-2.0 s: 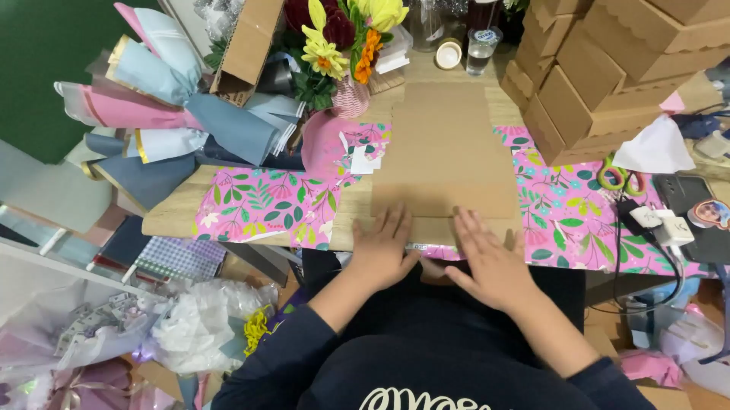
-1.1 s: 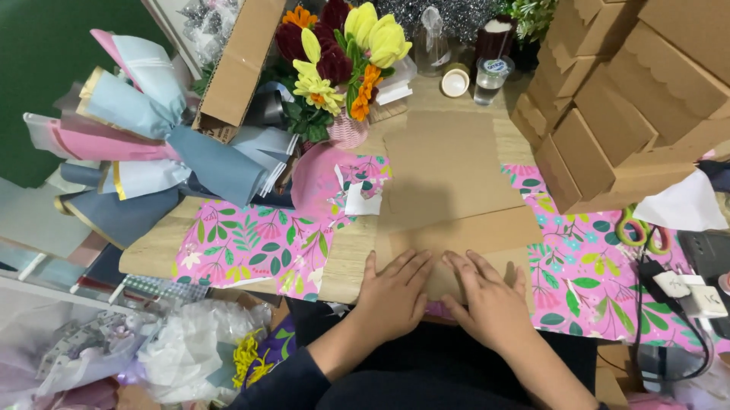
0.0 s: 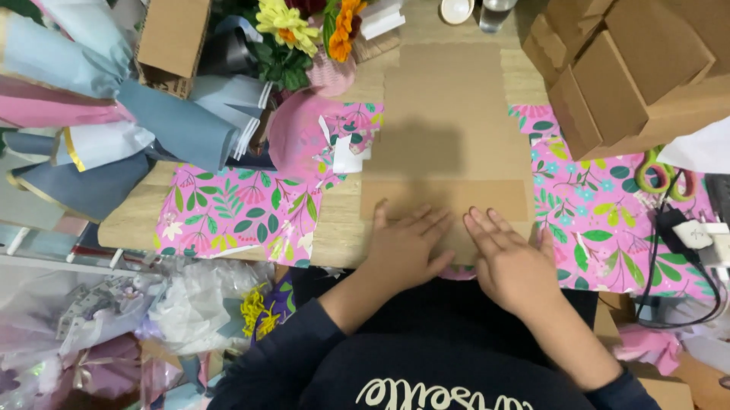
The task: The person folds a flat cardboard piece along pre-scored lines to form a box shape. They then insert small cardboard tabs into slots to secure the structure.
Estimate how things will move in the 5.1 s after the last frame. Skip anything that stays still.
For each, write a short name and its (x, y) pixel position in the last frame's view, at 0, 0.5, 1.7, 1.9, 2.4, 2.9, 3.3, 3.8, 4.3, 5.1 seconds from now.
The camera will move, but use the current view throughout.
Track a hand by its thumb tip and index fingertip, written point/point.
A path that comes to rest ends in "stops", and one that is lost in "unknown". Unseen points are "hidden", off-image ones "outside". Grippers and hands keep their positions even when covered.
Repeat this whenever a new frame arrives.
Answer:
left hand: (450, 251)/(453, 216) (391, 244)/(391, 220) (366, 247)/(365, 234) (368, 288)/(380, 219) (380, 200)/(360, 209) (381, 191)/(355, 160) (414, 199)/(408, 188) (425, 204)/(418, 167) (423, 203)/(417, 164) (449, 268)/(437, 215)
right hand: (485, 258)/(467, 219) (523, 253)/(499, 221) (527, 258)/(509, 229) (522, 253)/(515, 231) (531, 191)/(555, 181) (506, 179)/(545, 166) (455, 204)/(464, 189) (422, 245)/(435, 192) (410, 281)/(430, 207) (460, 276)/(489, 210)

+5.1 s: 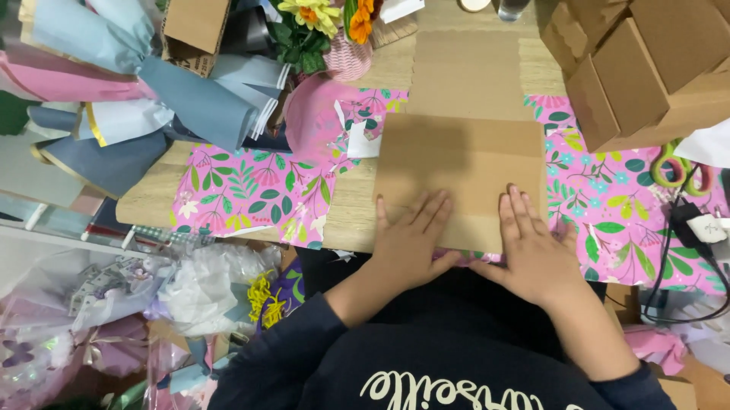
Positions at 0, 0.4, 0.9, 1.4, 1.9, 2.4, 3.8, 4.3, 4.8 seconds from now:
scalloped brown cardboard box blank: (461, 171) (463, 171) (462, 172) (461, 173) (465, 185) (457, 232) (468, 175) (462, 168) (467, 162)
left hand: (460, 254)/(450, 201) (438, 251)/(416, 201) (426, 248)/(417, 206) (386, 200)/(360, 167) (374, 227)/(362, 225) (384, 255)/(364, 257) (409, 195)/(381, 171) (408, 191)/(370, 149) (397, 191)/(405, 182)
right hand: (471, 262)/(503, 198) (469, 245)/(506, 197) (493, 256)/(502, 212) (531, 232)/(566, 195) (551, 241)/(567, 243) (526, 268)/(508, 251) (525, 199)/(553, 183) (515, 195)/(552, 184) (499, 210)/(511, 197)

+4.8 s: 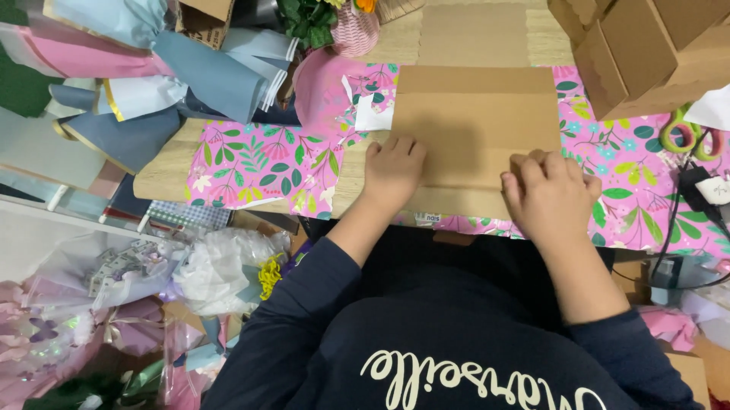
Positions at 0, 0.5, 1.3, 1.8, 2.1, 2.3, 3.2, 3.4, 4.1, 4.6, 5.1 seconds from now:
scalloped brown cardboard box blank: (474, 131) (475, 140) (474, 141) (476, 140) (474, 139) (474, 140) (492, 83) (534, 105) (454, 129) (470, 105) (468, 131)
left hand: (405, 163)/(413, 154) (460, 222)/(457, 177) (441, 217)/(441, 175) (441, 217)/(463, 182) (438, 217)/(458, 185) (439, 220)/(455, 185) (382, 134)/(390, 124) (417, 171)/(424, 166) (482, 192)/(468, 172) (399, 162)/(354, 117) (433, 230)/(428, 201)
right hand: (507, 177)/(519, 164) (460, 229)/(476, 179) (515, 228)/(533, 186) (460, 235)/(464, 190) (501, 232)/(501, 191) (525, 241)/(524, 195) (497, 229)/(524, 187) (484, 234)/(500, 197) (523, 152)/(563, 104) (556, 168)/(547, 159) (499, 225)/(494, 212)

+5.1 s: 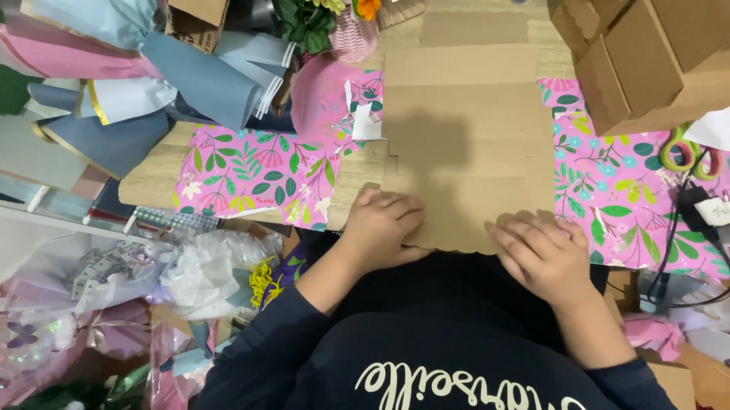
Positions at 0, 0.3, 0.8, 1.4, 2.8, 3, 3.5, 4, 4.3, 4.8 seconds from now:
scalloped brown cardboard box blank: (468, 148) (475, 125) (473, 117) (477, 124) (480, 131) (477, 134) (477, 144) (471, 149) (460, 145) (459, 130)
flat brown cardboard sheet: (480, 54) (480, 54) (480, 54) (480, 54) (480, 54) (480, 54) (480, 54) (480, 54) (480, 54) (448, 223)
left hand: (430, 247)/(425, 217) (424, 215)/(424, 207) (431, 193)/(428, 186) (437, 195)/(444, 177) (428, 235)/(420, 185) (418, 233)/(405, 184) (418, 230)/(417, 231) (413, 223)/(409, 221) (390, 218)/(386, 207) (375, 200)/(374, 196)
right hand: (498, 245)/(493, 232) (486, 228)/(484, 216) (488, 211)/(488, 194) (423, 247)/(447, 186) (470, 274)/(492, 201) (465, 272)/(491, 202) (447, 267)/(454, 227) (449, 242)/(451, 234) (468, 232)/(465, 208) (456, 238)/(471, 204)

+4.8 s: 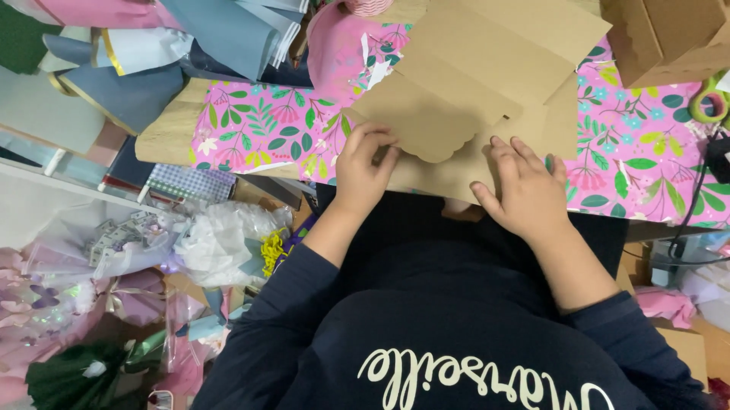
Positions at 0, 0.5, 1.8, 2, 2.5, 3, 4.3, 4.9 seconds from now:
scalloped brown cardboard box blank: (485, 66) (504, 36) (493, 22) (485, 12) (471, 29) (453, 15) (465, 101) (472, 82)
flat brown cardboard sheet: (468, 173) (462, 142) (467, 132) (460, 135) (503, 180) stops
left hand: (395, 145)/(394, 141) (391, 90)/(387, 89) (415, 55)/(416, 48) (409, 52)/(412, 43) (397, 52)/(405, 35) (389, 76)/(387, 68) (480, 193)/(485, 140) (482, 142)/(483, 143)
right hand: (476, 185)/(493, 151) (478, 207)/(484, 159) (501, 171)/(511, 136) (496, 174)/(502, 141) (533, 103)/(533, 99) (535, 77)/(556, 38) (566, 188)/(570, 141) (564, 172)/(564, 140)

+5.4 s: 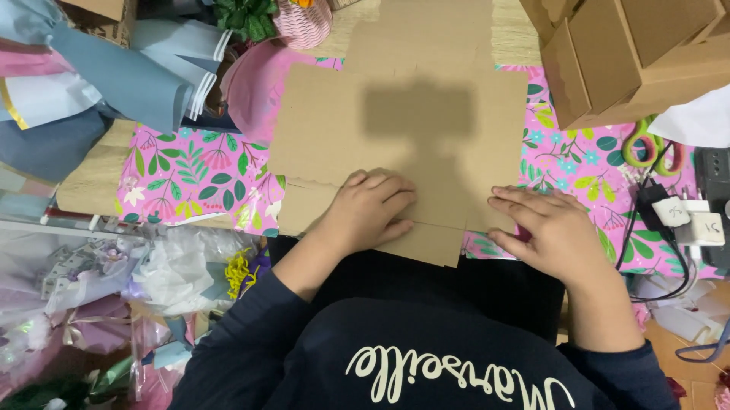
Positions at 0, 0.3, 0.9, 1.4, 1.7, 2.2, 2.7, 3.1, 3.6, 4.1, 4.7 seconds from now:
left hand: (408, 221)/(410, 200) (407, 219)/(411, 198) (440, 207)/(444, 178) (470, 224)/(484, 182) (470, 231)/(481, 184) (473, 231)/(477, 180) (459, 233)/(477, 182) (469, 233)/(480, 182) (472, 235)/(478, 187) (469, 230)/(475, 191) (466, 236)/(471, 189)
right hand: (491, 235)/(492, 205) (504, 208)/(502, 177) (498, 158)/(507, 153) (470, 234)/(491, 187) (450, 261)/(490, 183) (448, 275)/(491, 187) (457, 241)/(481, 180) (454, 267)/(489, 188) (455, 259)/(491, 194) (456, 257)/(494, 190) (485, 229)/(497, 194)

